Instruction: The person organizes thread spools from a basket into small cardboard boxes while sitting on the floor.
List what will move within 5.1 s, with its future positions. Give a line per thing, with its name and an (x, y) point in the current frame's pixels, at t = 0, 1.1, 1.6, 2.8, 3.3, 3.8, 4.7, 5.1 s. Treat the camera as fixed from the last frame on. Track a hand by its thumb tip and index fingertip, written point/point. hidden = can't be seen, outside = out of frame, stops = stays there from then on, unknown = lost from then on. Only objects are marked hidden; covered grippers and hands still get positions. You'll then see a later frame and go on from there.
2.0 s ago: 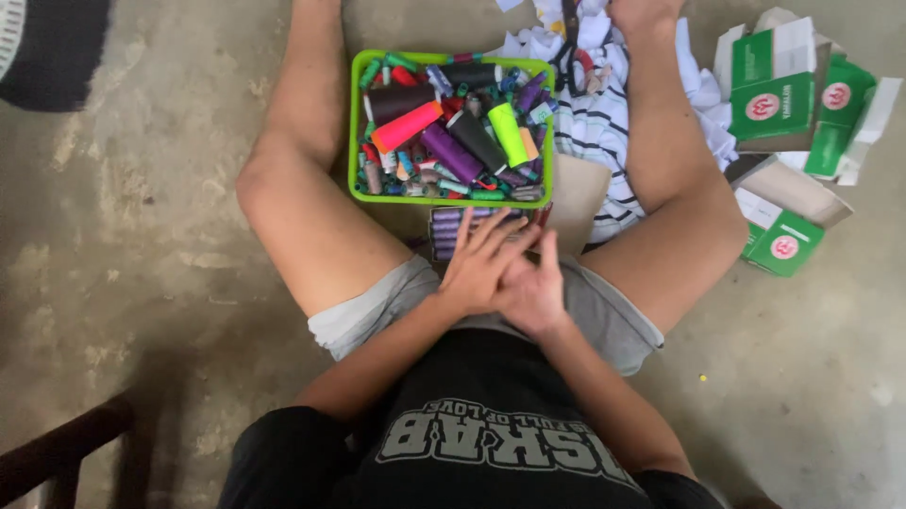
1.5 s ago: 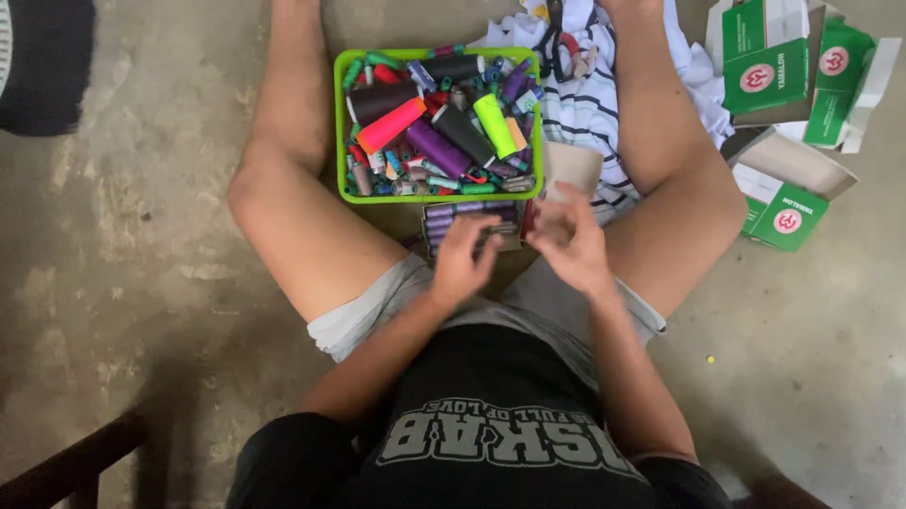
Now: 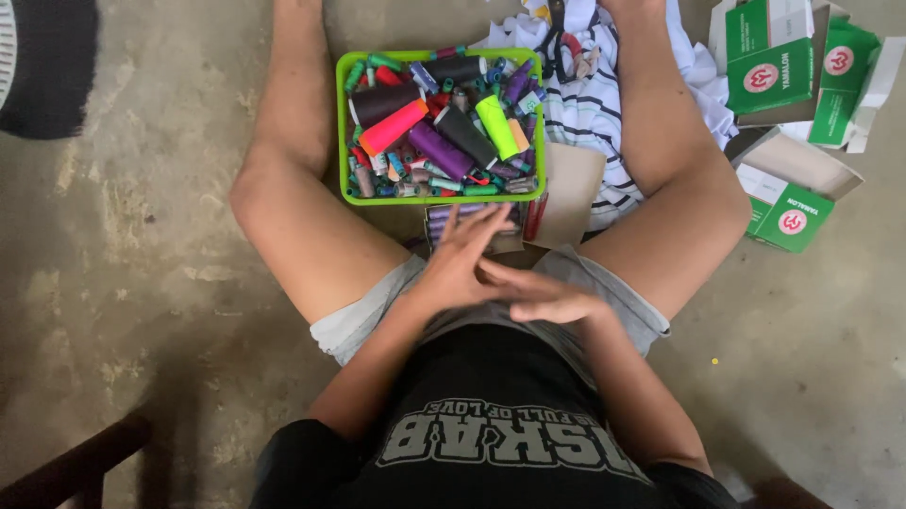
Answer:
small purple thread spool: hidden hidden hidden hidden (534, 177) (465, 171) (590, 131) (769, 161)
red thread snips: (535, 216) (535, 216) (535, 216) (537, 224) (567, 209) (691, 236) (780, 256) (793, 262)
left hand: (515, 287)/(506, 206) (494, 189)/(502, 177) (499, 194)/(515, 182) (503, 178)/(507, 173) (529, 182)/(533, 166) (472, 177)/(463, 163) (590, 139)/(593, 109) (773, 166)/(788, 137)
right hand: (511, 305)/(479, 250) (555, 221)/(554, 199) (524, 221)/(551, 206) (539, 203)/(546, 199) (579, 186)/(577, 177) (715, 196)/(698, 200) (782, 229)/(776, 240) (761, 245)/(758, 248)

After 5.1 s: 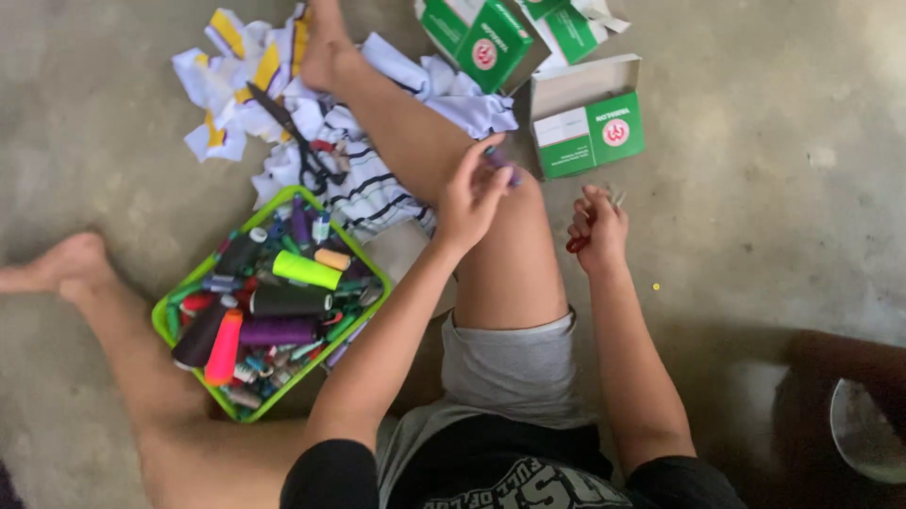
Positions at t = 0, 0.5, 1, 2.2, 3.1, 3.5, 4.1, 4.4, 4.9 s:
small purple thread spool: (501, 165) (539, 161) (539, 163) (535, 163) (339, 340) (265, 433) hidden hidden hidden
red thread snips: (587, 233) hidden hidden (608, 190) (582, 278) (421, 407) (379, 498) outside (368, 497)
white cardboard box tray: (585, 85) (585, 85) (587, 123) (553, 134) (532, 174) (367, 312) (317, 408) (333, 415) (317, 385)
green cardboard box lid: (587, 137) (587, 137) (579, 153) (568, 179) (553, 285) (340, 432) outside (371, 490) outside
left hand: (507, 168)/(497, 136) (546, 172)/(544, 145) (546, 169)/(544, 148) (545, 171)/(540, 149) (343, 345)/(331, 329) (259, 426)/(246, 414) (282, 414)/(318, 395) (291, 422)/(328, 391) (276, 415)/(301, 401)
right hand: (588, 190)/(589, 193) (609, 141)/(663, 152) (615, 142)/(634, 134) (611, 141)/(600, 161) (548, 258)/(585, 263) (412, 375)/(438, 363) (388, 482)/(378, 485) (397, 487)/(373, 487) (427, 446)/(408, 424)

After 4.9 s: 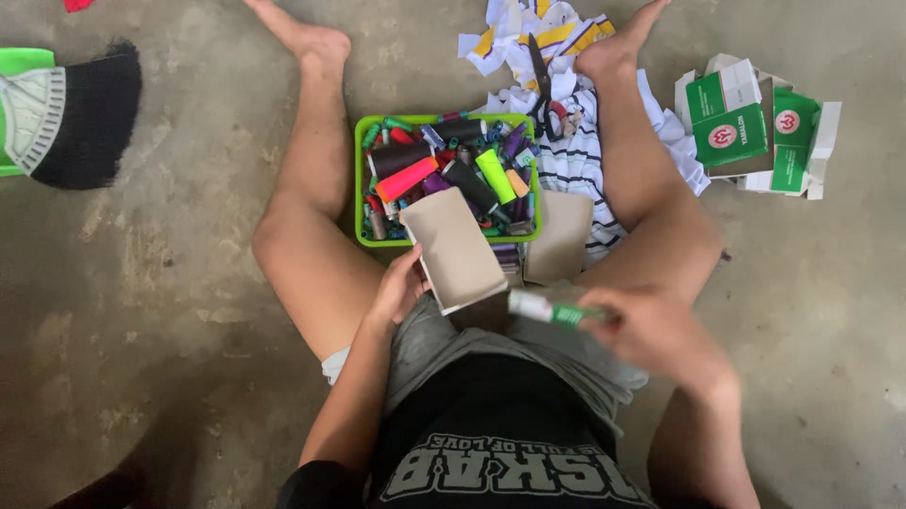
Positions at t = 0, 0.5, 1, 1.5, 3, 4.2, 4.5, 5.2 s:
small purple thread spool: hidden hidden hidden (445, 258) (478, 267) (544, 224) (535, 229) (545, 252)
red thread snips: (498, 332) (512, 314) (525, 298) (566, 249) (518, 278) (572, 269) (567, 275) (561, 294)
white cardboard box tray: (453, 250) (453, 248) (467, 246) (503, 216) (489, 179) stops
green cardboard box lid: (555, 311) (573, 202) stops
left hand: (422, 243)/(438, 250) (421, 242)/(437, 246) (439, 257)/(447, 255) (453, 262)/(443, 235) (471, 278)/(472, 255) (474, 278)/(479, 279) (479, 278)/(479, 248) (502, 295)/(505, 287)
right hand: (587, 322)/(578, 299) (560, 241)/(567, 234) (507, 270)/(510, 272) (555, 206)/(560, 208) (491, 266)/(490, 264) (558, 234)/(548, 230) (548, 245)/(534, 237) (537, 267)/(538, 264)

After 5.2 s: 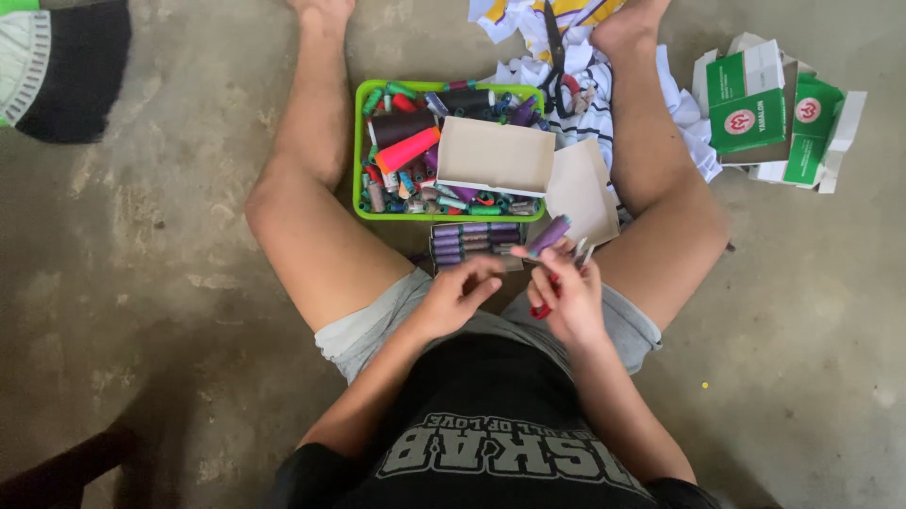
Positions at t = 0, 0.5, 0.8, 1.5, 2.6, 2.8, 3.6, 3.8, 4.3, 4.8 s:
small purple thread spool: (549, 235) (499, 245) (485, 233) (487, 243) (474, 253) (484, 263) (499, 260) (503, 260) (502, 261) (494, 263)
red thread snips: (563, 279) (536, 281) (614, 219) (660, 136) (554, 278) (541, 262) (533, 279) (540, 282) (547, 282) (539, 282)
left hand: (502, 276)/(506, 268) (485, 254)/(491, 230) (467, 242)/(471, 222) (470, 253)/(473, 234) (459, 240)/(473, 234) (468, 248)/(482, 244) (499, 272)/(497, 286) (494, 271)/(495, 285) (508, 285)/(508, 233) (505, 282)/(506, 259)
right hand: (540, 250)/(541, 247) (509, 262)/(510, 252) (601, 214)/(608, 205) (653, 138)/(663, 135) (532, 282)/(538, 272) (532, 267)/(529, 251) (497, 272)/(500, 252) (507, 271)/(504, 256) (519, 267)/(519, 299) (515, 269)/(513, 292)

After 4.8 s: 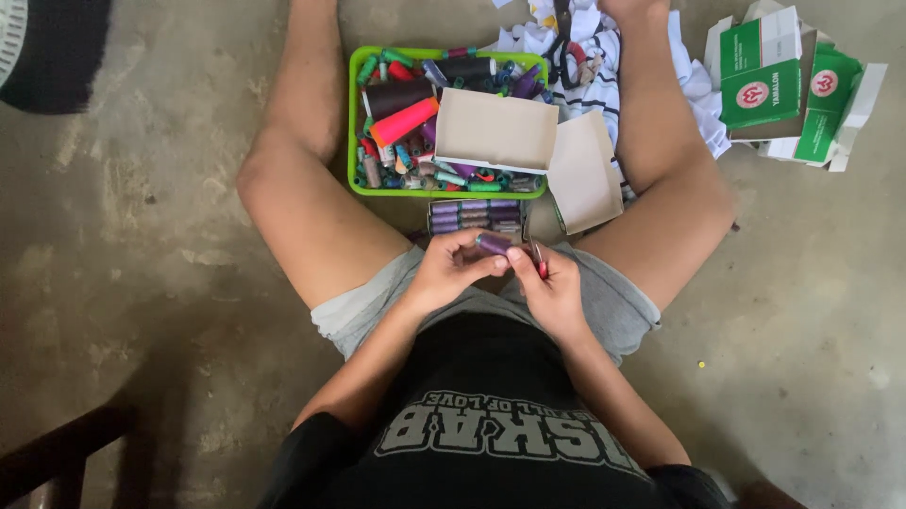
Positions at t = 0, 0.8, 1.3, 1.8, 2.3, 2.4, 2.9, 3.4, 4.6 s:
small purple thread spool: (494, 243) (532, 222) (527, 229) (507, 239) (502, 251) (504, 250) (506, 249) (502, 252) (513, 235)
red thread snips: (539, 263) (568, 250) (570, 257) (551, 262) (542, 265) (543, 264) (540, 264) (536, 265) (548, 256)
left hand: (505, 262)/(506, 239) (511, 263)/(509, 212) (508, 252)/(510, 233) (505, 248)/(506, 225) (493, 240)/(501, 239) (496, 243)/(501, 242) (497, 246)/(502, 245) stops
right hand: (515, 249)/(513, 273) (541, 238)/(534, 239) (532, 242)/(544, 225) (518, 255)/(521, 239) (509, 259)/(512, 244) (508, 259)/(512, 242) (506, 259)/(511, 243) (503, 261)/(507, 247) (517, 245)/(524, 234)

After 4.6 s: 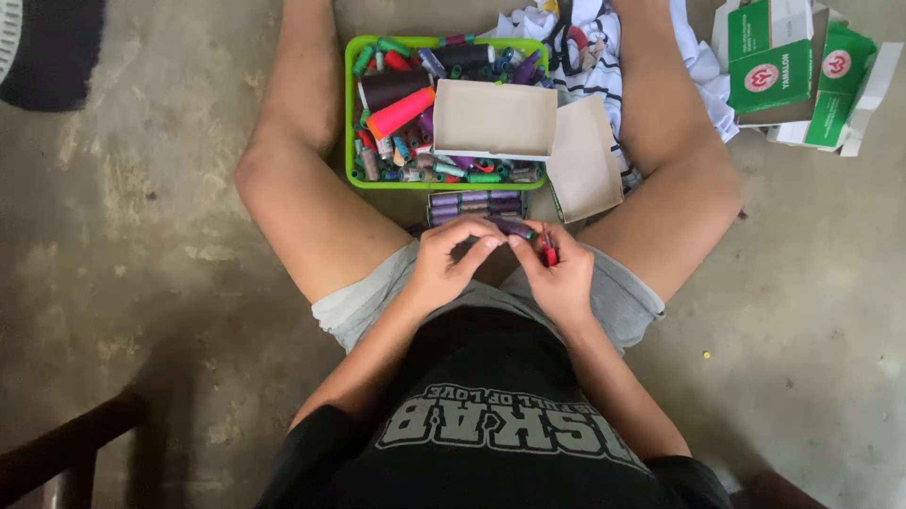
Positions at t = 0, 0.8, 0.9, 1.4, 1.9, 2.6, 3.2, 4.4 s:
small purple thread spool: (511, 228) (551, 206) (544, 211) (514, 239) (505, 247) (520, 216) (505, 217) (523, 209)
red thread snips: (548, 249) (595, 233) (588, 235) (555, 244) (547, 253) (570, 241) (554, 255) (576, 235)
left hand: (495, 236)/(500, 244) (490, 257)/(501, 232) (492, 251)/(503, 203) (514, 246)/(525, 226) (509, 256)/(511, 242) (486, 219)/(483, 203) (507, 233)/(495, 196) (481, 230)/(477, 170)
right hand: (516, 238)/(523, 226) (557, 221)/(560, 211) (549, 223)/(553, 211) (516, 242)/(521, 231) (514, 249)/(514, 245) (535, 230)/(534, 209) (514, 243)/(523, 222) (538, 225)/(540, 204)

